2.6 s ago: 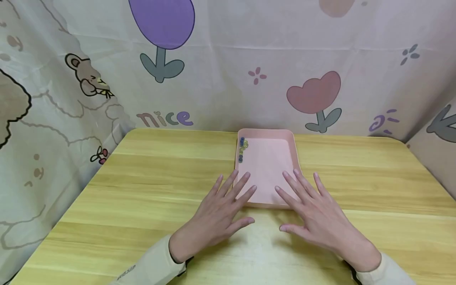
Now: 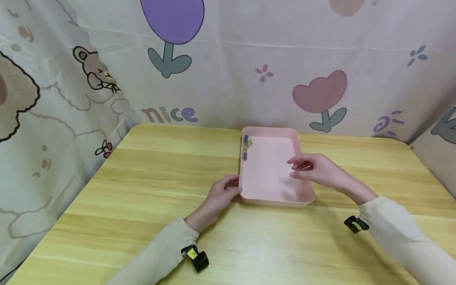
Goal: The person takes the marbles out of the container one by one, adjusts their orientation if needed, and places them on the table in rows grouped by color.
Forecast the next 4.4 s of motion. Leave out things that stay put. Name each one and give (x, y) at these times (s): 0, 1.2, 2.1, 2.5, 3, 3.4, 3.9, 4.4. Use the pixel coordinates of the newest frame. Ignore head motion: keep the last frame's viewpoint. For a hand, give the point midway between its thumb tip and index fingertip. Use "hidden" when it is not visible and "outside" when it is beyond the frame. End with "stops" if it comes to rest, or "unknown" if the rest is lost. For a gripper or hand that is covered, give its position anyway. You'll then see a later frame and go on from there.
dark green glass marble: (245, 158) (245, 158) (245, 158) (245, 160) (245, 160) (248, 154) (252, 146) (253, 136)
right hand: (287, 171) (250, 148) (242, 159) (241, 160) (241, 160) (244, 154) (248, 147) (250, 137)

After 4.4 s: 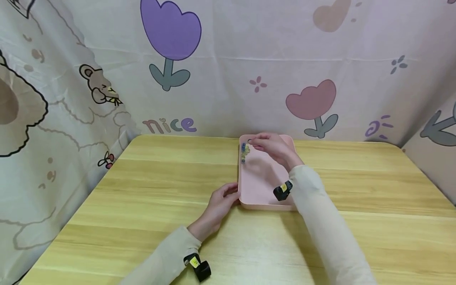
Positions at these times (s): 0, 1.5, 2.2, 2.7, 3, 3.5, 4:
dark green glass marble: (249, 142) (257, 177) (250, 199) (242, 226) (240, 223) stops
right hand: (247, 143) (253, 181) (246, 203) (237, 228) (234, 227) stops

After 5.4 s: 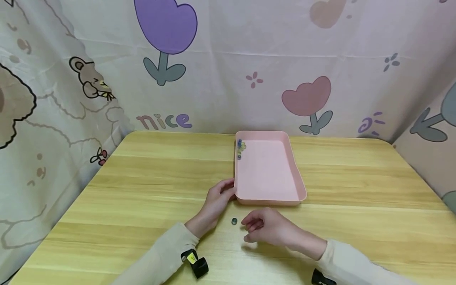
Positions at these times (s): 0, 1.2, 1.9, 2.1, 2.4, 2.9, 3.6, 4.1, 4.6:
dark green glass marble: (239, 158) (239, 158) (239, 158) (239, 158) (239, 158) (239, 158) (240, 158) (245, 150) (243, 146)
right hand: (239, 234) (244, 141) (240, 148) (237, 150) (236, 153) (235, 157) (234, 158) (241, 151) (239, 146)

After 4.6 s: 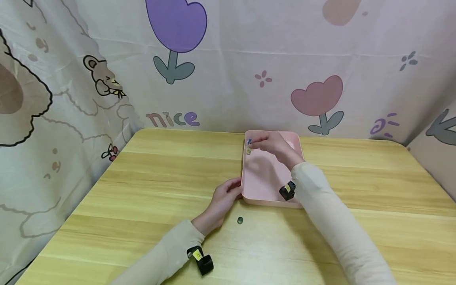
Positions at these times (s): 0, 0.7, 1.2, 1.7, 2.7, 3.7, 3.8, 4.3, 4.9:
dark green glass marble: (250, 146) (253, 143) (259, 152) (256, 163) (262, 178) (258, 200) (258, 200) (259, 205) (258, 224)
right hand: (246, 146) (248, 143) (255, 154) (251, 164) (257, 180) (253, 204) (252, 205) (254, 210) (254, 230)

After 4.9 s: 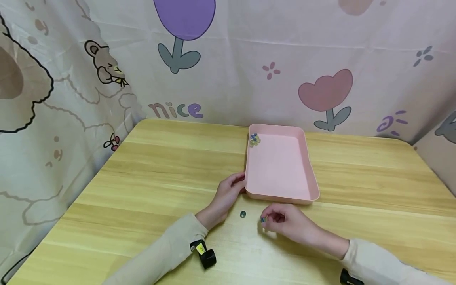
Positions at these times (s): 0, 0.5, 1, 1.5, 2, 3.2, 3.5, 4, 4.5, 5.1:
dark green glass marble: (263, 220) (260, 216) (257, 217) (255, 216) (259, 217) (255, 216) stops
right hand: (258, 225) (255, 221) (252, 220) (249, 220) (252, 221) (250, 220) (250, 219) (251, 220) (257, 223) (266, 193)

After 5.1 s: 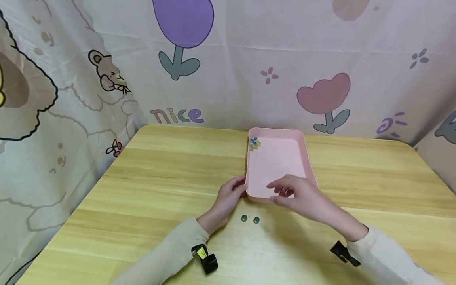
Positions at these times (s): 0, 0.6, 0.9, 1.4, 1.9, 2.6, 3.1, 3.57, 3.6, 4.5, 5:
right hand: (266, 195) (273, 152) (270, 144) (264, 135) (261, 134) (255, 140) (253, 141) (252, 143) (252, 143) (250, 143) (247, 146)

